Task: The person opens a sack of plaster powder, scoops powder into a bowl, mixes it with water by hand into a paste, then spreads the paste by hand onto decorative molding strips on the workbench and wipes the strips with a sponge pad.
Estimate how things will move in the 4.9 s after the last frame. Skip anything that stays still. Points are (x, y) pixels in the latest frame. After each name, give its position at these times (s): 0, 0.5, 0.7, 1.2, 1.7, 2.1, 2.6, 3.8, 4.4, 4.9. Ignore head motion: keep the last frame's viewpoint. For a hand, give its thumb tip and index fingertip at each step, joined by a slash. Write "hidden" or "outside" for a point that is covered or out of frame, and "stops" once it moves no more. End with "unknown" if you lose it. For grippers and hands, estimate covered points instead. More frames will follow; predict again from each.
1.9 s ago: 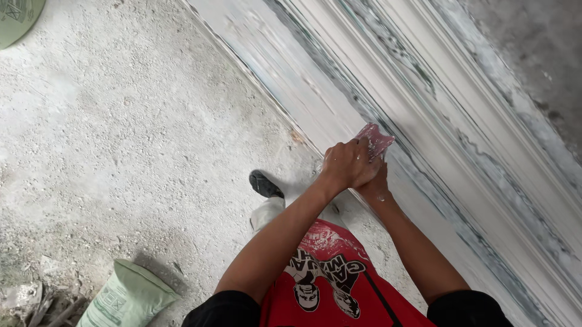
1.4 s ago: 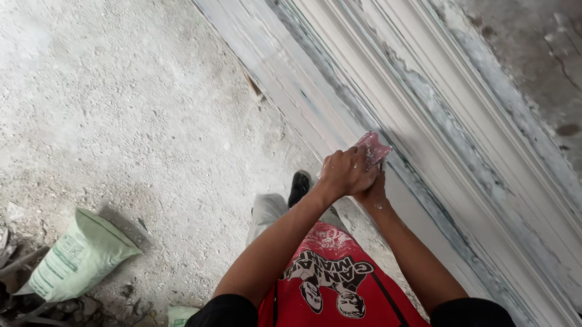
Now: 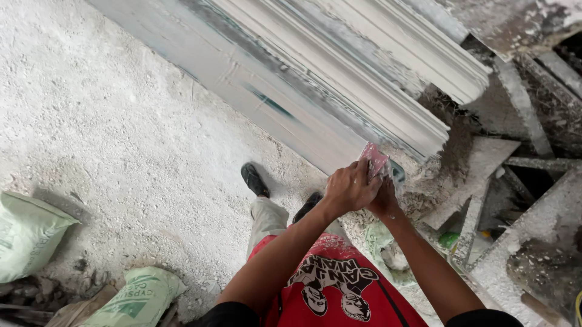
maroon plastic profile scraper: (372, 163) (394, 183) (397, 187) (423, 205) (463, 230) (307, 173) (190, 162) outside outside outside
lump of white plaster paste: hidden hidden hidden hidden (488, 215) (454, 171) (333, 123) outside outside outside
left hand: (379, 176)/(368, 159) (397, 197)/(395, 189) (404, 202)/(395, 184) (443, 217)/(431, 207) (462, 254)/(450, 241) (294, 166)/(314, 166) (182, 165)/(193, 157) outside outside outside
right hand: (348, 179)/(356, 157) (356, 183)/(376, 163) (368, 178)/(392, 168) (392, 190)/(401, 185) (488, 200)/(493, 197) (469, 153)/(470, 147) (331, 94)/(327, 94) outside outside outside

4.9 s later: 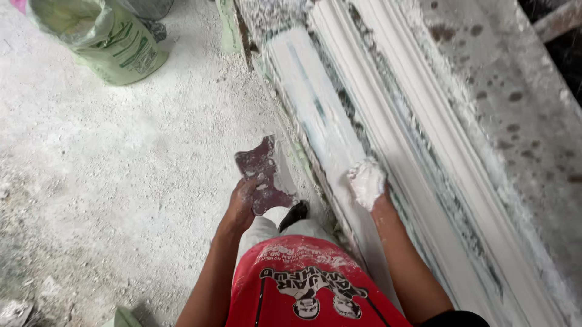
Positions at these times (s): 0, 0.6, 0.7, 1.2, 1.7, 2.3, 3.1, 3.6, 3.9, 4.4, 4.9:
maroon plastic profile scraper: (265, 175) (244, 100) (240, 91) (269, 52) (302, 70) (305, 56) (308, 65) (307, 59) (310, 67) (320, 87) (330, 116)
lump of white plaster paste: (366, 183) (315, 78) (313, 73) (309, 56) hidden hidden hidden hidden hidden hidden hidden
left hand: (256, 177)/(265, 171) (231, 97)/(245, 108) (227, 85)/(240, 99) (266, 61)/(276, 49) (312, 85)/(305, 66) (315, 65)/(306, 58) (319, 73)/(309, 63) (317, 66)/(307, 59) (320, 75)/(310, 67) (327, 96)/(317, 90) (337, 129)/(325, 116)
right hand: (369, 159)/(362, 157) (321, 58)/(321, 58) (327, 50)/(322, 51) (312, 41)/(309, 48) (284, 84)/(288, 71) (289, 82)/(297, 69) (293, 86)/(298, 69) (291, 87)/(298, 78) (293, 95)/(300, 82) (301, 113)/(307, 100) (309, 137)/(316, 126)

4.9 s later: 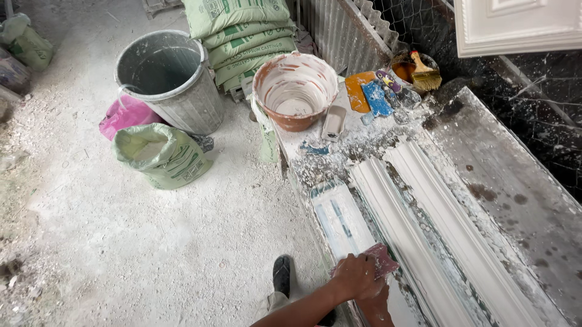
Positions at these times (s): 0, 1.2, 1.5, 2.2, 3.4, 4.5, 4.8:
maroon plastic profile scraper: (373, 263) outside outside outside outside outside hidden
left hand: (381, 281)/(367, 260) outside outside outside outside unknown
right hand: (348, 277)/(356, 264) outside outside outside outside outside outside

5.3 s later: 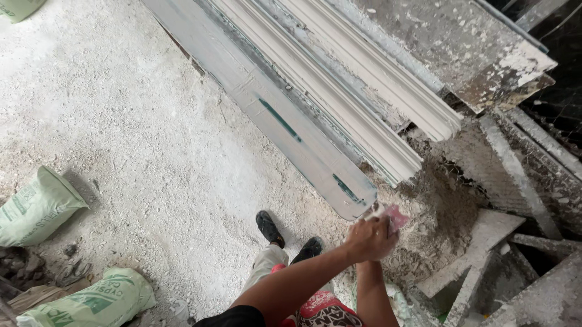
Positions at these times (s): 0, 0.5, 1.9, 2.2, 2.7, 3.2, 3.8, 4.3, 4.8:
maroon plastic profile scraper: (390, 219) (418, 265) (120, 77) (101, 37) outside outside outside outside outside
lump of white plaster paste: hidden (469, 264) (216, 76) (195, 46) outside outside outside outside outside
left hand: (396, 236)/(387, 228) (408, 279)/(414, 273) (115, 87)/(136, 85) (103, 49)/(121, 52) outside/(92, 6) outside outside outside outside
right hand: (380, 215)/(370, 208) (485, 245)/(475, 240) (217, 53)/(214, 59) (193, 25)/(190, 33) outside outside outside outside outside

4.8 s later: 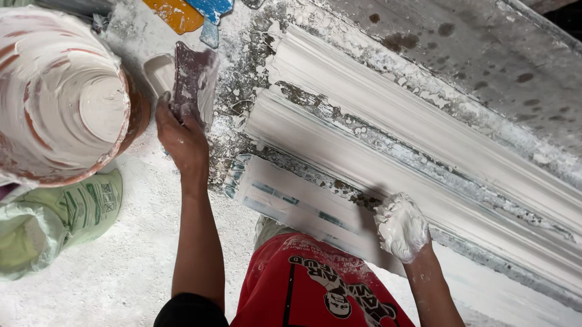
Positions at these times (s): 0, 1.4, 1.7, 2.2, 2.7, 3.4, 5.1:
small blue profile scraper: hidden (172, 193) (214, 204) (214, 203) (223, 191) (180, 181) hidden
lump of white plaster paste: (401, 227) (403, 204) (391, 187) (384, 203) (372, 231) (368, 263) (343, 279)
left hand: (183, 111)/(170, 96) (181, 194)/(178, 196) (222, 200)/(224, 194) (217, 190)/(227, 180) (201, 170)/(230, 162) (191, 164)/(197, 160) (219, 159)/(215, 157)
right hand: (407, 196)/(399, 201) (407, 176)/(398, 181) (392, 160)/(385, 163) (384, 174)/(376, 179) (376, 197)/(366, 201) (378, 231)/(367, 236) (354, 246)/(334, 249)

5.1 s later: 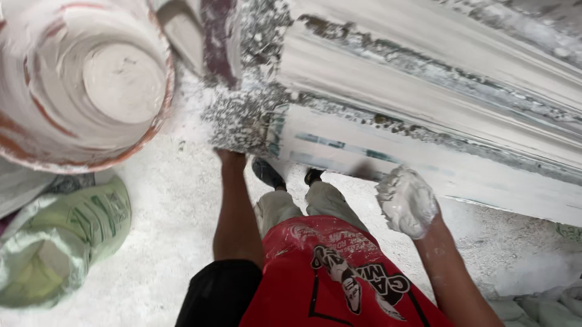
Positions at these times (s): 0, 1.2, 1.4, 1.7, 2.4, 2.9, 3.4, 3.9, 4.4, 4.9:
small blue profile scraper: hidden (272, 202) (288, 208) (289, 215) (253, 225) (215, 179) (281, 44) (287, 48) (299, 51) (310, 59)
lump of white plaster paste: (406, 202) (428, 91) (454, 87) (428, 107) (297, 55) (304, 8) (309, 40) (305, 33) (313, 39) (324, 47)
left hand: (237, 126)/(230, 125) (277, 198)/(271, 197) (291, 205)/(287, 205) (292, 211)/(291, 212) (255, 222)/(259, 221) (239, 185)/(233, 181) (285, 69)/(272, 51) (287, 76)/(279, 52) (300, 87)/(291, 57) (315, 94)/(306, 69)
right hand: (409, 169)/(391, 176) (438, 63)/(417, 80) (476, 59)/(448, 84) (416, 120)/(417, 100) (298, 73)/(292, 43) outside (301, 38)/(302, 39) (296, 52)/(288, 25) (300, 68)/(290, 26) (311, 77)/(302, 38)

